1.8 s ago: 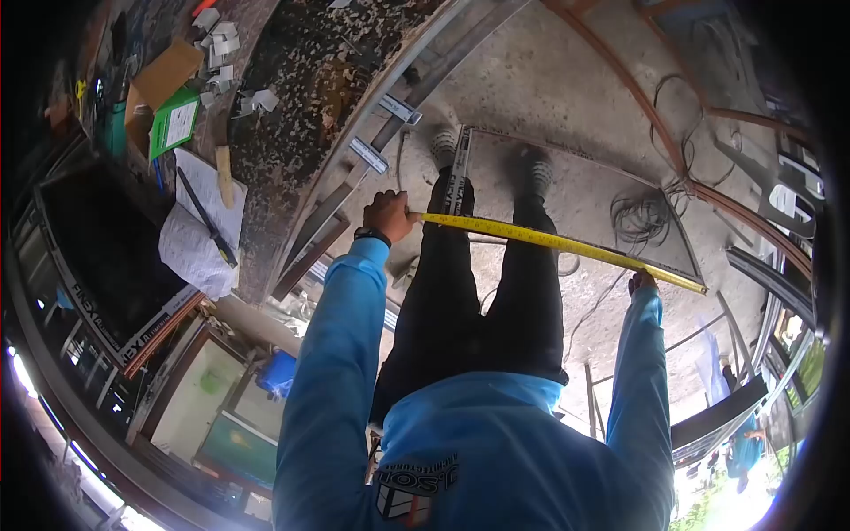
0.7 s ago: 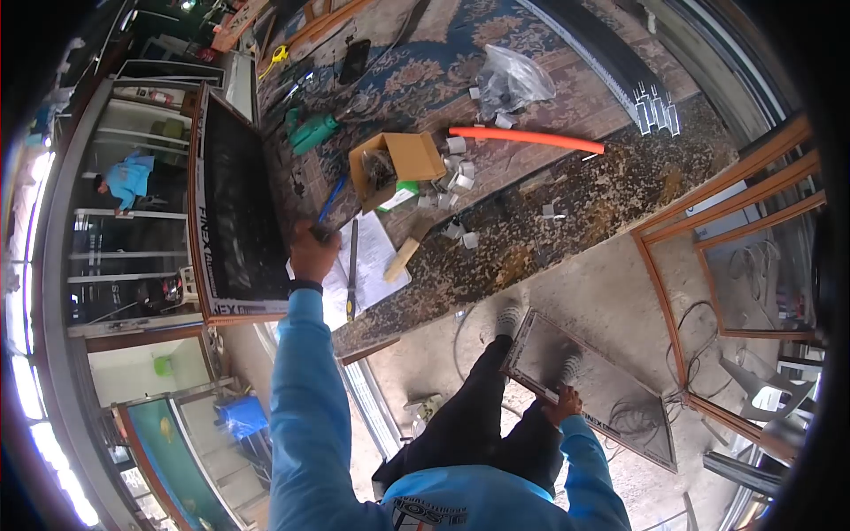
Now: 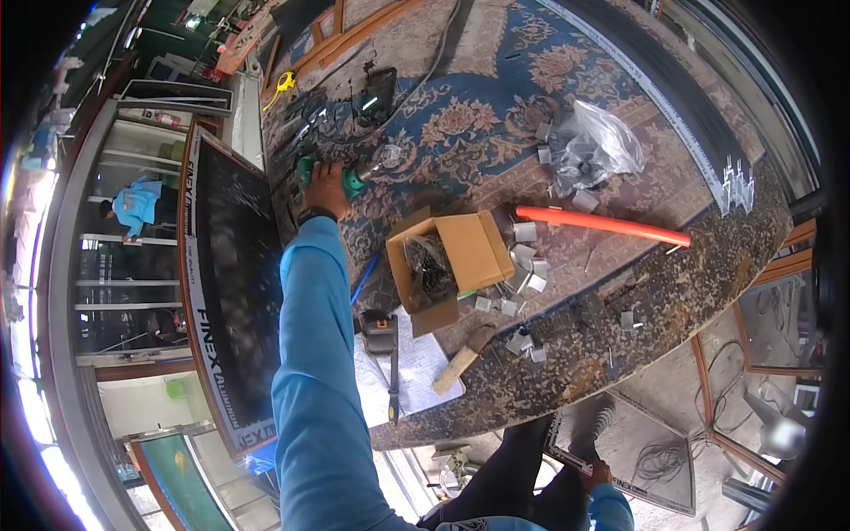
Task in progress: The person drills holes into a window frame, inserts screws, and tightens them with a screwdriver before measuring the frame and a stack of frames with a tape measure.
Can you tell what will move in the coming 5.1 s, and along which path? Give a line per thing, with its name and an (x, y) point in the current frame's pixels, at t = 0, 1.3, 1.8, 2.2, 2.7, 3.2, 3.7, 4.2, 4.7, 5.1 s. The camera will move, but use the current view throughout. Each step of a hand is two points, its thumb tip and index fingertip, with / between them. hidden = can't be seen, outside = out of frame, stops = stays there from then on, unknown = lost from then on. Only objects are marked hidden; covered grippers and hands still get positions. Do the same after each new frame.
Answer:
brown-framed window screen: (627, 451) (664, 482) (659, 452) (658, 446) (660, 444) (662, 440) (662, 434) (664, 438) stops
green electric drill: (339, 177) (698, 524) (640, 493) (639, 480) (638, 476) (647, 467) (655, 459) (659, 458) stops
left hand: (344, 207)/(341, 164) (632, 525)/(680, 487) (574, 501)/(608, 474) (575, 485)/(611, 461) (578, 481)/(610, 456) (597, 468)/(622, 439) (606, 459)/(631, 431) (610, 460)/(633, 431) (616, 455)/(635, 422) (619, 457)/(635, 423)
right hand: (578, 471)/(590, 462) (602, 477)/(621, 450) (608, 441)/(613, 436) (615, 435)/(616, 429) (614, 431)/(619, 425) (618, 423)/(622, 416) stops

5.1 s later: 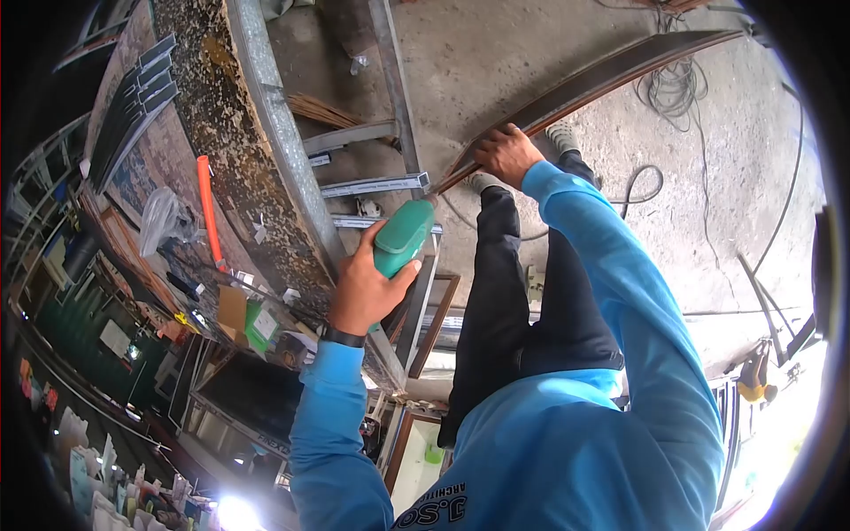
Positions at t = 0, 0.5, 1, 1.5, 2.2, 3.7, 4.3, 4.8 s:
brown-framed window screen: (571, 97) (571, 96) (570, 99) (573, 103) (549, 113) (518, 117) (556, 159) (479, 214)
green electric drill: (404, 236) (417, 246) (424, 247) (430, 246) (281, 353) (243, 201) (247, 206) (229, 203)
left hand: (418, 265)/(390, 222) (426, 278)/(403, 233) (431, 281)/(407, 239) (437, 279)/(413, 234) (294, 422)/(279, 365) (270, 247)/(217, 225) (275, 328)/(269, 327) (244, 259)/(203, 237)
right hand: (478, 167)/(483, 156) (477, 166)/(479, 152) (481, 165)/(483, 152) (485, 171)/(487, 156) (483, 166)/(486, 155) (485, 168)/(486, 155) (541, 233)/(531, 207) (384, 222)/(383, 211)

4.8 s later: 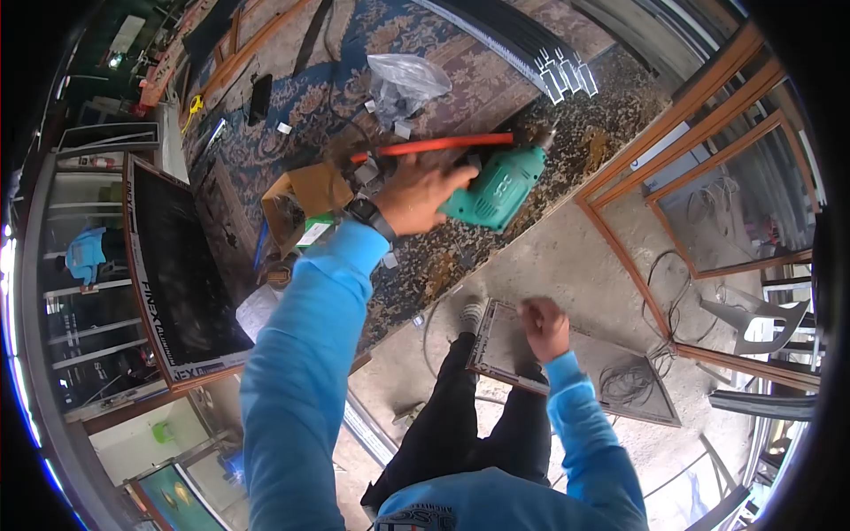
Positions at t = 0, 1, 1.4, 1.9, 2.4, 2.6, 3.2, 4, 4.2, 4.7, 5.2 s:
brown-framed window screen: (578, 361) (579, 359) (587, 355) (598, 339) (605, 338) stops
green electric drill: (498, 186) (497, 161) stops
small screw fitting: hidden (480, 344) (492, 343) (508, 314) (514, 309) (514, 310) (509, 309) hidden hidden hidden hidden
left hand: (441, 210)/(474, 171) (476, 347)/(482, 340) (488, 348)/(490, 341) (504, 319)/(509, 314) (509, 312)/(515, 308) (510, 314)/(515, 309) (508, 311)/(509, 303) (508, 316)/(512, 313) stops
right hand: (520, 312)/(526, 307) (518, 372)/(531, 351) (537, 362)/(539, 353) (550, 333)/(551, 329) (556, 325)/(555, 326) (556, 326)/(555, 327) (557, 327)/(556, 328) (555, 328)/(553, 329) stops

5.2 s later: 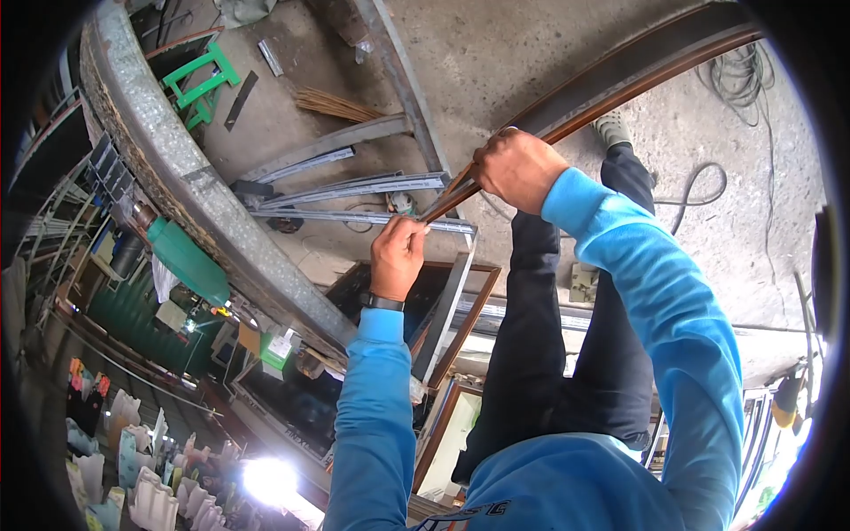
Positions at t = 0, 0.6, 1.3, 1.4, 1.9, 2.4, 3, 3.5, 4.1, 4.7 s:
brown-framed window screen: (591, 93) (597, 96) (602, 91) (605, 89) (510, 187) (546, 186) (539, 187) (447, 265) (503, 263) (523, 264)
flat metal file with black and yellow handle: (343, 377) (343, 377) (343, 377) (343, 377) (343, 377) (345, 373) (359, 413) (345, 354) (401, 316) (432, 316)
left hand: (423, 231)/(419, 228) (431, 231)/(426, 226) (433, 233)/(424, 227) (433, 233)/(427, 227) (425, 266)/(402, 254) (353, 380)/(345, 376) (357, 430)/(346, 431) (350, 349)/(321, 343) (398, 346)/(376, 360) (444, 375)/(414, 337)
right hand: (490, 175)/(497, 174) (495, 177)/(501, 177) (500, 176)/(501, 175) (504, 182)/(504, 178) (510, 193)/(503, 170) (539, 248)/(546, 221) (463, 233)/(435, 221) (410, 254)/(396, 250) (440, 264)/(435, 257) (452, 269)/(447, 261)

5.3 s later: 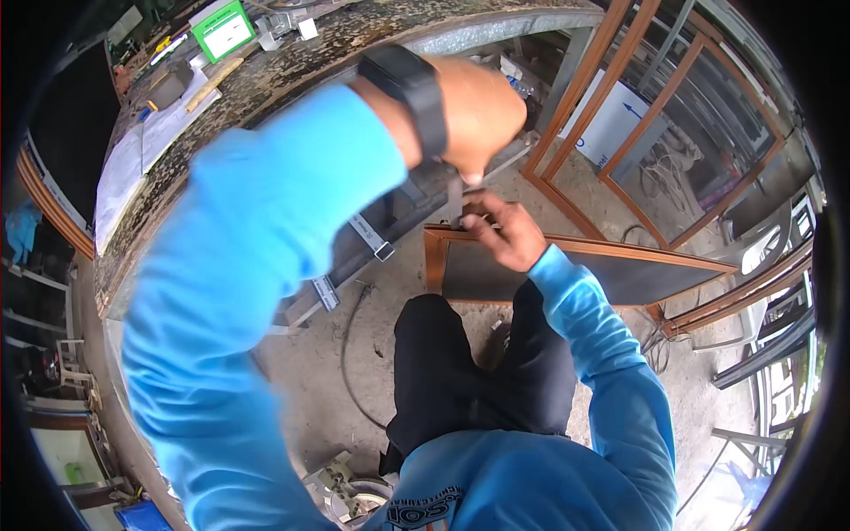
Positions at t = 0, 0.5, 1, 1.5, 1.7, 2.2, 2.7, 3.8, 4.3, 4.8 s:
brown-framed window screen: (571, 269) (564, 257) (601, 279) (756, 181) (788, 200) (784, 215) (665, 278) (625, 241) (644, 238) (634, 247)
green electric drill: outside outside outside outside outside outside outside outside outside (536, 120)
flat metal file with black and yellow handle: (454, 192) (262, 156) (133, 153) (133, 153) (133, 153) (133, 153) (133, 153) hidden hidden hidden
left hand: (467, 171)/(456, 137) (108, 188)/(106, 174) (358, 105)/(352, 74) outside unknown
right hand: (470, 222)/(467, 206) (631, 218)/(648, 211) (655, 264)/(655, 263) (792, 221)/(790, 211) unknown

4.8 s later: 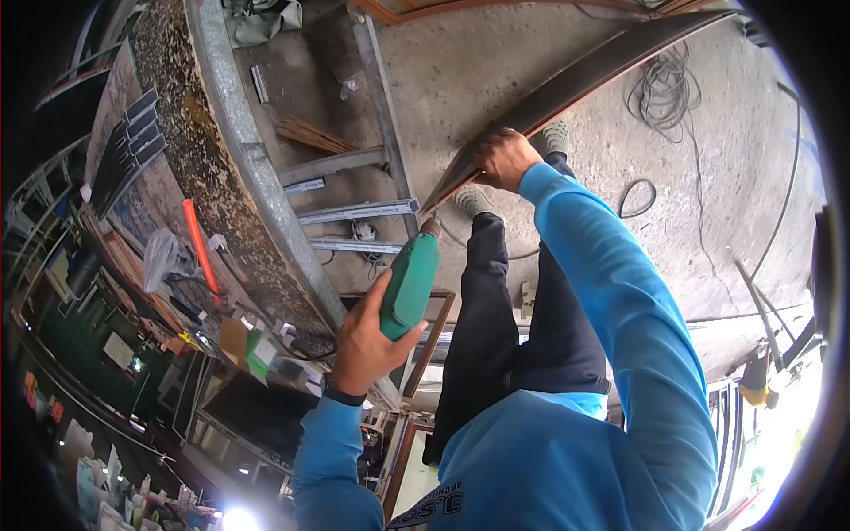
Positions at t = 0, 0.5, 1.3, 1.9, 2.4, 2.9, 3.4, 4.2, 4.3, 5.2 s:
green electric drill: (410, 283) (410, 275) (400, 257) (398, 251) (402, 251) (412, 253) (418, 264) (428, 264) (425, 270) (260, 344)
left hand: (420, 323)/(389, 268) (426, 313)/(395, 264) (415, 290)/(384, 243) (411, 279)/(386, 238) (418, 278)/(392, 239) (426, 284)/(397, 240) (430, 299)/(402, 245) (440, 301)/(413, 246) (435, 307)/(410, 252) (288, 436)/(232, 355)

